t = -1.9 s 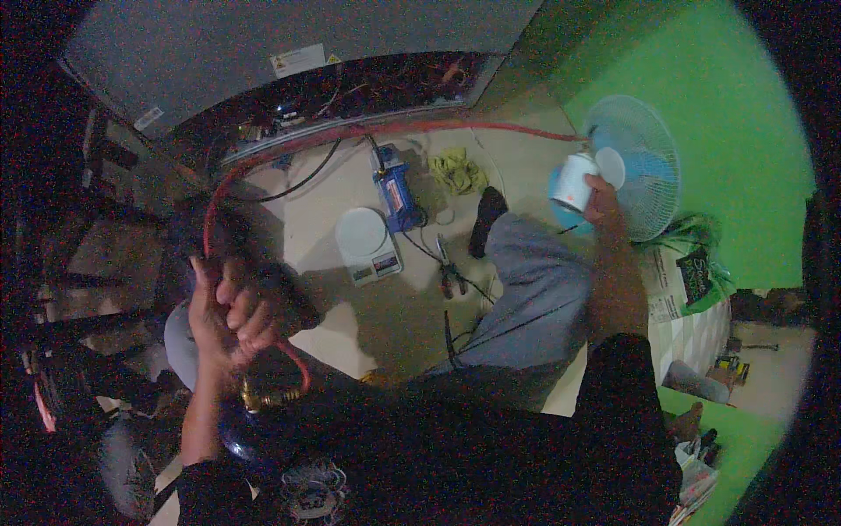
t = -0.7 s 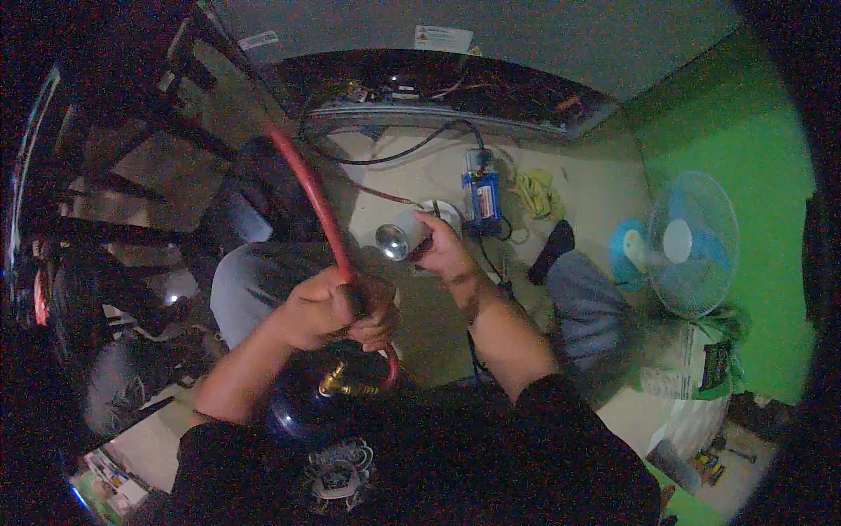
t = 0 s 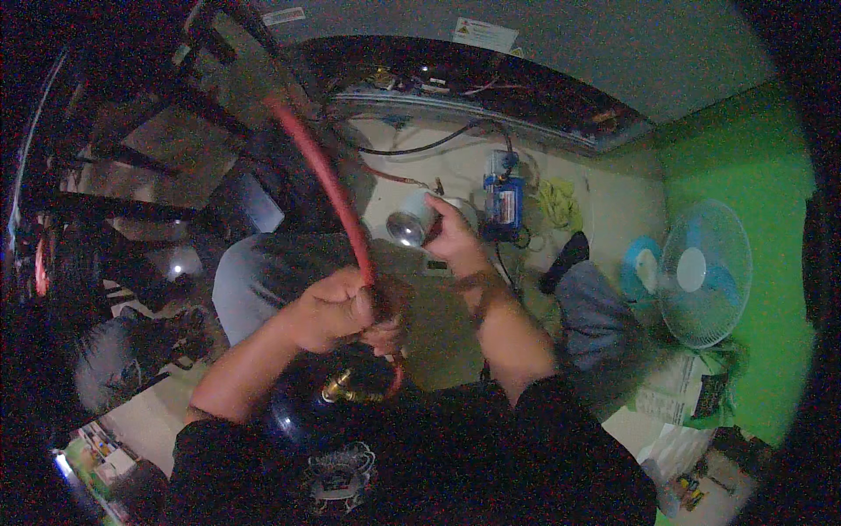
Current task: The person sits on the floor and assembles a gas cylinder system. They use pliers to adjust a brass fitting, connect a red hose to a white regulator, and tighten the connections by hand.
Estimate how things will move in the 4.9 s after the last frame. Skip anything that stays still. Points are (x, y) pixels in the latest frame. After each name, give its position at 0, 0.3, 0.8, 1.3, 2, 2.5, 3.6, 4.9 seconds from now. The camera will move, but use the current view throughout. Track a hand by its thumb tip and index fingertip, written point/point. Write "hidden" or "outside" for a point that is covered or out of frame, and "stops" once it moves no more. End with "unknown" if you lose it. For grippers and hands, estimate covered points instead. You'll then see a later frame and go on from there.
white refrigerant can with brass tap valve: (413, 218) (414, 221) (423, 223) (413, 220) (440, 212) (451, 170) (518, 166) (446, 319)
red charging hose: (315, 158) (328, 149) (324, 181) (327, 155) (331, 161) (237, 223) (316, 210) (370, 319)
left hand: (355, 301)/(370, 330) (361, 292)/(374, 326) (369, 295)/(367, 318) (371, 294)/(372, 319) (372, 289)/(372, 322) (387, 328)/(387, 339) (407, 337)/(414, 285) (436, 370)/(439, 311)
right hand: (432, 193)/(420, 195) (433, 198)/(421, 199) (432, 202)/(422, 203) (428, 201)/(420, 199) (450, 194)/(441, 191) (465, 178)/(461, 161) (535, 162)/(534, 136) (540, 289)/(538, 273)

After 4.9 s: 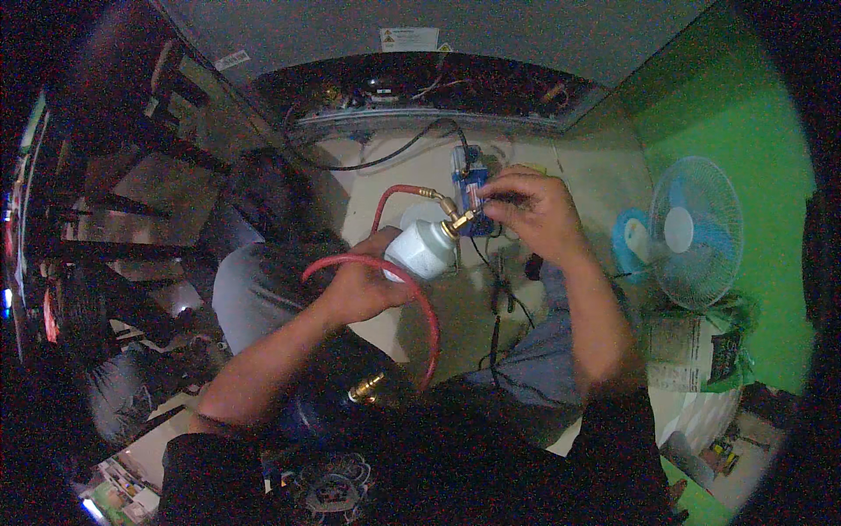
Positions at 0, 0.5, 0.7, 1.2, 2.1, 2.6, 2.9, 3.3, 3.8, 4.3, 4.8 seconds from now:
white refrigerant can with brass tap valve: (420, 249) (404, 239) (412, 251) (405, 247) (404, 261) (434, 256) (422, 260) (419, 254) (412, 246) stops
red charging hose: (355, 259) (344, 262) (348, 269) (342, 262) (346, 240) (360, 253) (358, 265) (353, 258) (351, 262) (349, 254) (347, 250)
left hand: (422, 298)/(414, 244) (405, 288)/(396, 239) (412, 298)/(404, 243) (406, 294)/(396, 240) (394, 293)/(386, 240) (424, 290)/(418, 240) (413, 299)/(409, 251) (411, 292)/(403, 247) (405, 281)/(397, 238) (404, 290)/(403, 246) (408, 279)/(402, 241)
right hand: (490, 197)/(485, 183) (482, 199)/(484, 183) (483, 200)/(480, 179) (472, 217)/(476, 216) (457, 228)/(452, 212) (496, 231)/(488, 216) (477, 242)/(480, 234) (474, 228)/(470, 216) (473, 218)/(474, 223) (469, 237)/(465, 214) (480, 223)/(476, 202)

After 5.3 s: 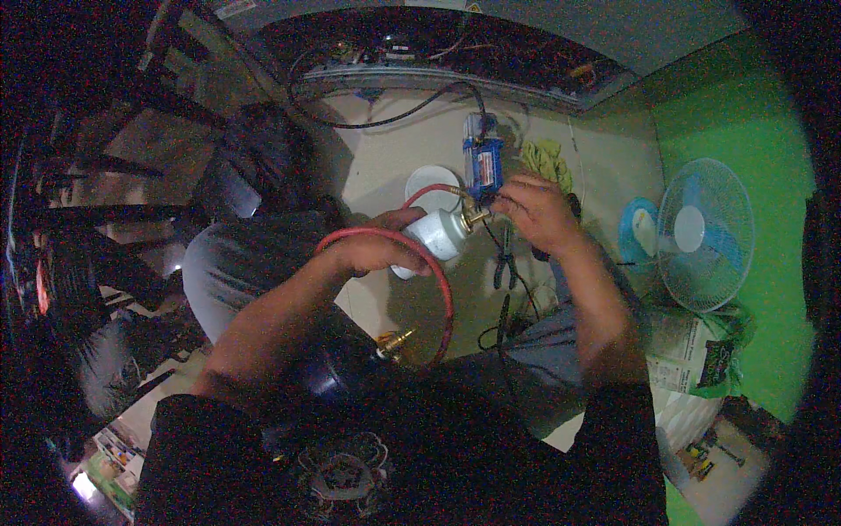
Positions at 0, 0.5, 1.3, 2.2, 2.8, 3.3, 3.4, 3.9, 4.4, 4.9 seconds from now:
white refrigerant can with brass tap valve: (434, 238) (434, 237) (441, 223) (547, 177) (469, 261) (458, 232) (458, 230) (437, 233) (428, 271) (419, 258)
red charging hose: (368, 231) (371, 235) (383, 237) (419, 231) (398, 286) (403, 284) (402, 281) (394, 280) (396, 283) (389, 284)
dark blue gas cylinder with brass fitting: (338, 372) (338, 372) (338, 372) (338, 372) (338, 372) (338, 372) (338, 372) (338, 372) (375, 369) (376, 365)
left hand: (428, 270)/(436, 229) (426, 270)/(434, 232) (438, 268)/(435, 208) (466, 266)/(469, 271) (439, 216)/(430, 195) (426, 184)/(417, 186) (428, 182)/(420, 186) (427, 197)/(420, 194) (438, 260)/(425, 248) (432, 250)/(411, 244)
right hand: (495, 210)/(500, 194) (503, 215)/(492, 191) (476, 202)/(488, 168) (548, 173)/(554, 143) (478, 291)/(481, 197) (453, 244)/(474, 177) (456, 236)/(476, 175) (431, 342)/(411, 307) (413, 382)/(362, 324) (411, 376)/(368, 321)

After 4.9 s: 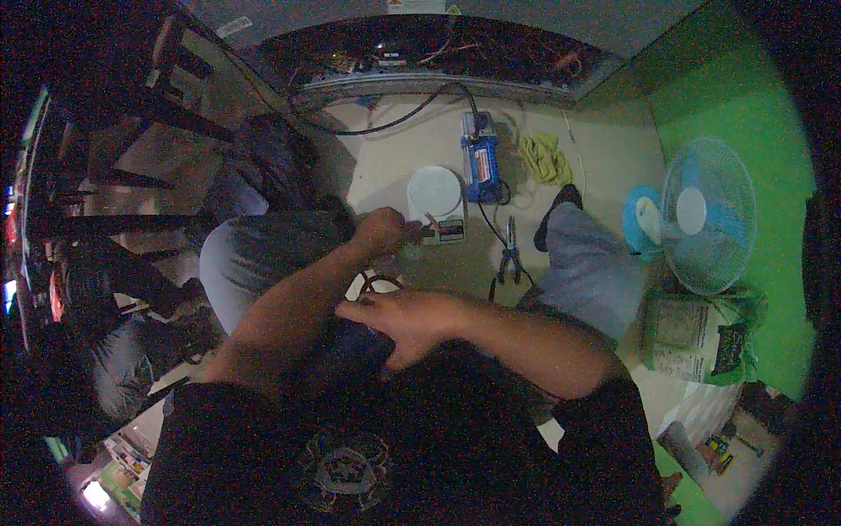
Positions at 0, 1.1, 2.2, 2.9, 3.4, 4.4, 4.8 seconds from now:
white refrigerant can with brass tap valve: (409, 250) (639, 141) (582, 126) (482, 208) (475, 207) (449, 233) (447, 234)
red charging hose: (378, 279) (439, 98) (414, 109) (423, 244) (419, 245) (413, 258) (401, 266)
dark blue gas cylinder with brass fitting: (347, 352) (378, 320) (378, 320) (378, 320) (378, 320) (392, 318) (391, 312)
left hand: (421, 240)/(401, 236) (415, 124)/(415, 163) (402, 122)/(414, 155) (468, 174)/(457, 170) (454, 169)/(450, 164) (458, 223)/(450, 213) (456, 223)/(446, 214)
right hand: (393, 371)/(344, 308) (666, 141)/(647, 117) (598, 111)/(593, 104) (472, 222)/(486, 161) (464, 223)/(481, 159) (438, 344)/(392, 277) (437, 341)/(387, 277)

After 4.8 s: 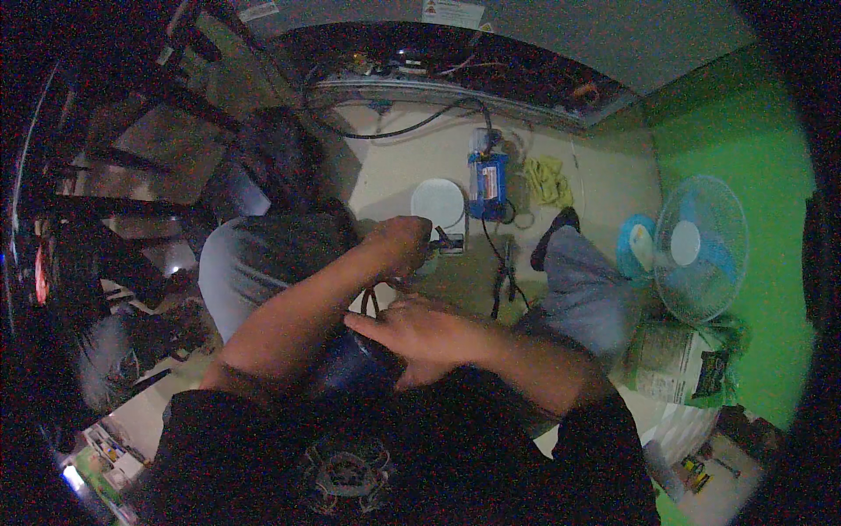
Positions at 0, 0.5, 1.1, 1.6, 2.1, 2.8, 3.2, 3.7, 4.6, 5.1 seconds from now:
white refrigerant can with brass tap valve: (420, 263) (426, 266) (458, 228) (468, 214) (483, 196) (477, 200) (455, 223) (454, 222) (423, 209) (376, 228)
red charging hose: (371, 297) (375, 296) (394, 276) (395, 254) (391, 251) (401, 244) (395, 265) (386, 258) (387, 265) (368, 295)
dark blue gas cylinder with brass fitting: (352, 366) (360, 370) (352, 349) (352, 349) (352, 349) (352, 349) (352, 349) (352, 349) (352, 349) (332, 372)
left hand: (430, 252)/(420, 241) (429, 255)/(423, 244) (432, 177)/(429, 179) (422, 155)/(406, 142) (420, 159)/(405, 142) (433, 155)/(421, 138) (427, 174)/(427, 155) (436, 162)/(432, 166) (433, 172)/(407, 177) (372, 180)/(359, 192)
right hand: (406, 383)/(352, 317) (412, 386)/(354, 324) (466, 219)/(484, 160) (462, 189)/(480, 172) (478, 171)/(495, 156) (455, 191)/(493, 155) (430, 226)/(454, 171) (439, 230)/(456, 171) (411, 332)/(394, 312) (399, 347)/(388, 358)

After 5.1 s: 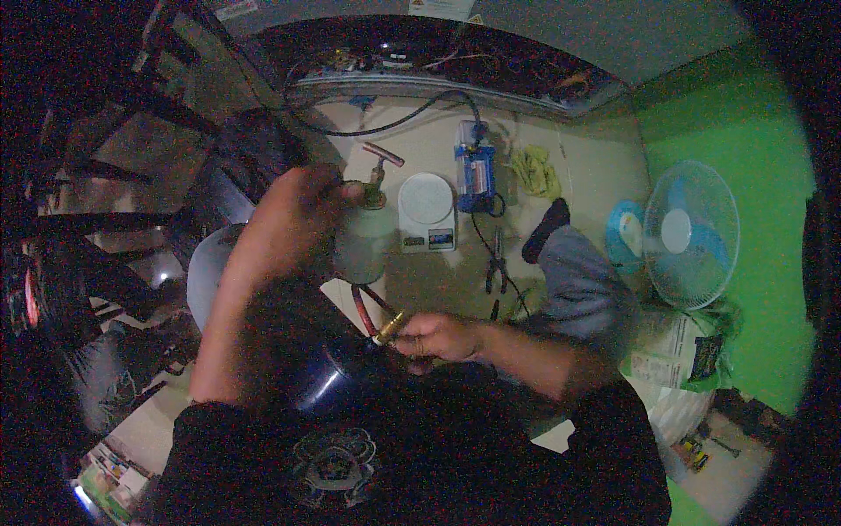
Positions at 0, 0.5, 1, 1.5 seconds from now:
right hand: (393, 349)/(384, 359) (384, 336)/(380, 342) (386, 329)/(382, 328) (385, 330)/(380, 325)

